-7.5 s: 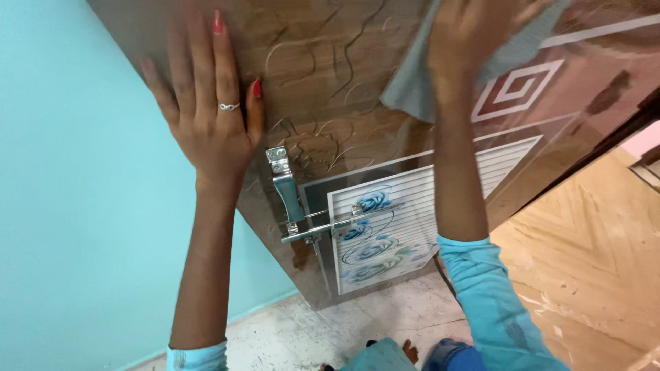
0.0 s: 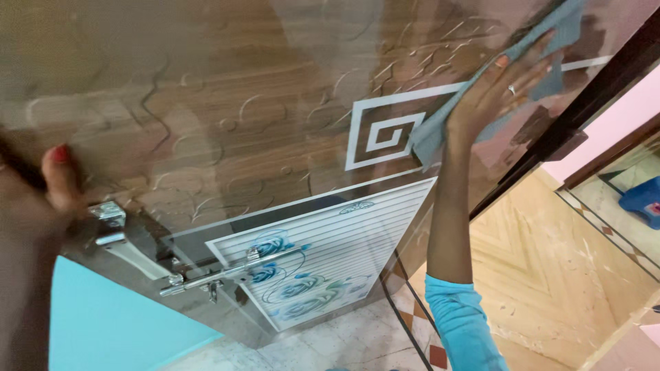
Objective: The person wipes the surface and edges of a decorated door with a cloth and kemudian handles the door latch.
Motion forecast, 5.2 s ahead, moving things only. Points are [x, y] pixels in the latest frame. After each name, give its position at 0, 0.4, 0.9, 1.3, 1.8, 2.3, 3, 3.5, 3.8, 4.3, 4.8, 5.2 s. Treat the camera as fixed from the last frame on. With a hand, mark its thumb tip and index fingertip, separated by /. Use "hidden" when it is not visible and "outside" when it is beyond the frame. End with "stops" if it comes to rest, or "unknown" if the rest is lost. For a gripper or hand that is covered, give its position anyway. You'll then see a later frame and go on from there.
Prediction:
grey cleaning cloth: [500, 85] [315, 83] [181, 108] [432, 88] [411, 168] [321, 206] [424, 145] [396, 206] [491, 152] [319, 159] [513, 127] [421, 111]
left hand: [84, 166]/outside [104, 157]/outside [79, 158]/outside [81, 156]/[1, 103] [62, 156]/outside [223, 188]/[162, 168] [247, 201]/[202, 183] [243, 203]/[195, 188] [241, 203]/[194, 189] [239, 206]/[200, 185] [236, 204]/[199, 186] [233, 203]/[196, 184]
right hand: [502, 64]/[540, 47] [263, 24]/outside [119, 141]/[73, 93] [406, 71]/[447, 32] [411, 143]/[441, 140] [295, 221]/[287, 204] [406, 139]/[439, 119] [364, 207]/[377, 185] [485, 133]/[511, 131] [278, 183]/[276, 147] [498, 118]/[527, 104] [381, 94]/[411, 64]

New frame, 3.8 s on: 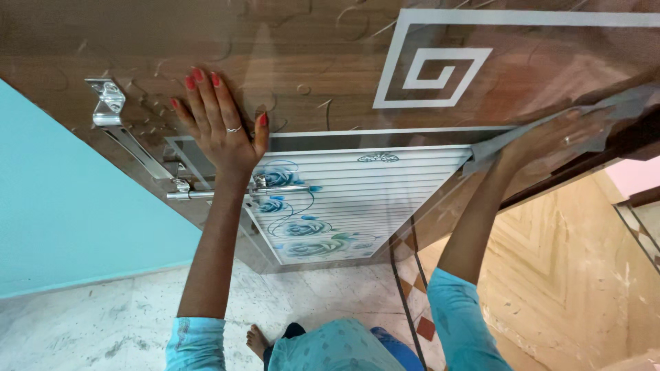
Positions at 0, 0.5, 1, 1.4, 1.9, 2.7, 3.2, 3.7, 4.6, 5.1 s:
grey cleaning cloth: [562, 132] [347, 75] [603, 101] [485, 46] [383, 113] [482, 49] [510, 119] [597, 83] [574, 79] [409, 49]
left hand: [260, 110]/[215, 80] [257, 111]/[221, 77] [254, 109]/[220, 77] [252, 107]/[217, 74] [254, 108]/[219, 75] [258, 107]/[225, 73] stops
right hand: [563, 105]/[599, 111] [298, 93]/[301, 46] [587, 85]/[635, 74] [442, 14]/outside [338, 127]/[350, 92] [439, 37]/outside [463, 120]/[503, 92] [623, 45]/outside [534, 65]/[595, 36] [360, 48]/[406, 9]

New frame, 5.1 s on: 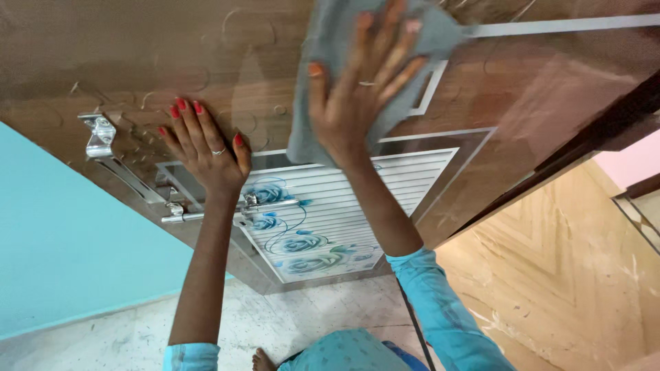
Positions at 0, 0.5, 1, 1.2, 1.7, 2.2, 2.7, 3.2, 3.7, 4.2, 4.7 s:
grey cleaning cloth: [366, 72] [274, 83] [190, 101] [208, 98] [403, 113] [151, 114] [373, 93] [223, 101] [306, 98] [322, 110] [175, 94]
left hand: [233, 134]/[198, 106] [268, 159]/[232, 107] [234, 91]/[203, 64] [254, 89]/[224, 56] [425, 130]/[440, 105] [193, 98]/[127, 95] [405, 114]/[406, 84] [259, 92]/[221, 61] [350, 100]/[323, 70] [353, 132]/[354, 96] [223, 74]/[167, 61]
right hand: [321, 75]/[358, 38] [248, 104]/[251, 46] [544, 45]/[585, 12] [525, 42]/[569, 9] [520, 44]/[562, 11] [524, 49]/[565, 17] [523, 45]/[562, 12] [526, 50]/[571, 16] [514, 59]/[559, 21] [514, 64]/[557, 29] [514, 65]/[556, 31]

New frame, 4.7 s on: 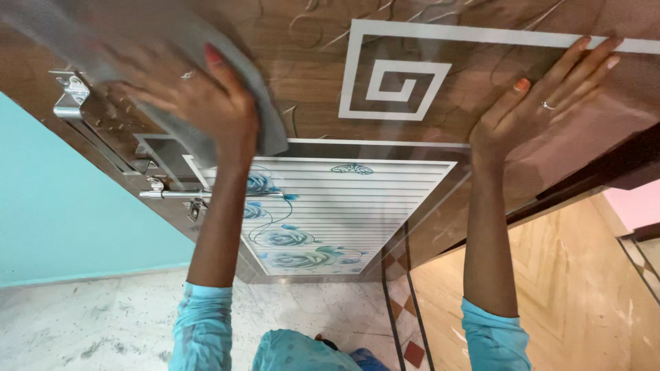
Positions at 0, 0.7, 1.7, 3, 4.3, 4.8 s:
grey cleaning cloth: [165, 72] [325, 87] [378, 149] [343, 136] [294, 102] [297, 84]
left hand: [219, 57]/[160, 37] [351, 118]/[358, 81] [400, 167]/[413, 140] [373, 155]/[369, 125] [336, 129]/[327, 90] [345, 101]/[321, 61]

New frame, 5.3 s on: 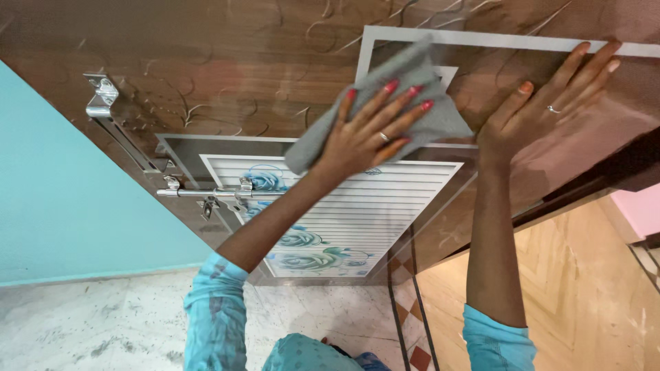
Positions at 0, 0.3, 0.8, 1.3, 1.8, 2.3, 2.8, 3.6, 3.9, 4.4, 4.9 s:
grey cleaning cloth: [382, 113] [163, 66] [352, 106] [334, 100] [250, 96] [388, 156] [186, 93] [316, 106] [186, 92] [383, 132] [346, 111]
left hand: [409, 142]/[423, 109] [217, 64]/[163, 25] [386, 129]/[383, 95] [363, 127]/[369, 94] [285, 96]/[252, 66] [408, 175]/[426, 155] [238, 90]/[183, 63] [354, 133]/[340, 88] [249, 92]/[189, 54] [414, 163]/[410, 124] [382, 137]/[373, 93]

